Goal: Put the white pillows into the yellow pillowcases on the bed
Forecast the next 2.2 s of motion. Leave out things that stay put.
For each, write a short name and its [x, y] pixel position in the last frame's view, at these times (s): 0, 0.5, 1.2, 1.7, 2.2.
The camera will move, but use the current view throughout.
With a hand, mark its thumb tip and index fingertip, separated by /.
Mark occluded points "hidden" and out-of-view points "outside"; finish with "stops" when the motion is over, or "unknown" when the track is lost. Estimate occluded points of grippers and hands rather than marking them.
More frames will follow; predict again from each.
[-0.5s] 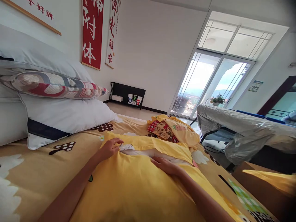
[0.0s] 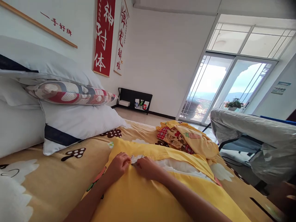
yellow pillowcase with white pillow inside: [157, 185] [155, 175] [150, 187] [149, 190] [151, 192]
left hand: [128, 160]/[131, 163] [128, 157]/[132, 157] [128, 156]/[128, 161] [127, 154]/[126, 158] [126, 154]/[125, 158]

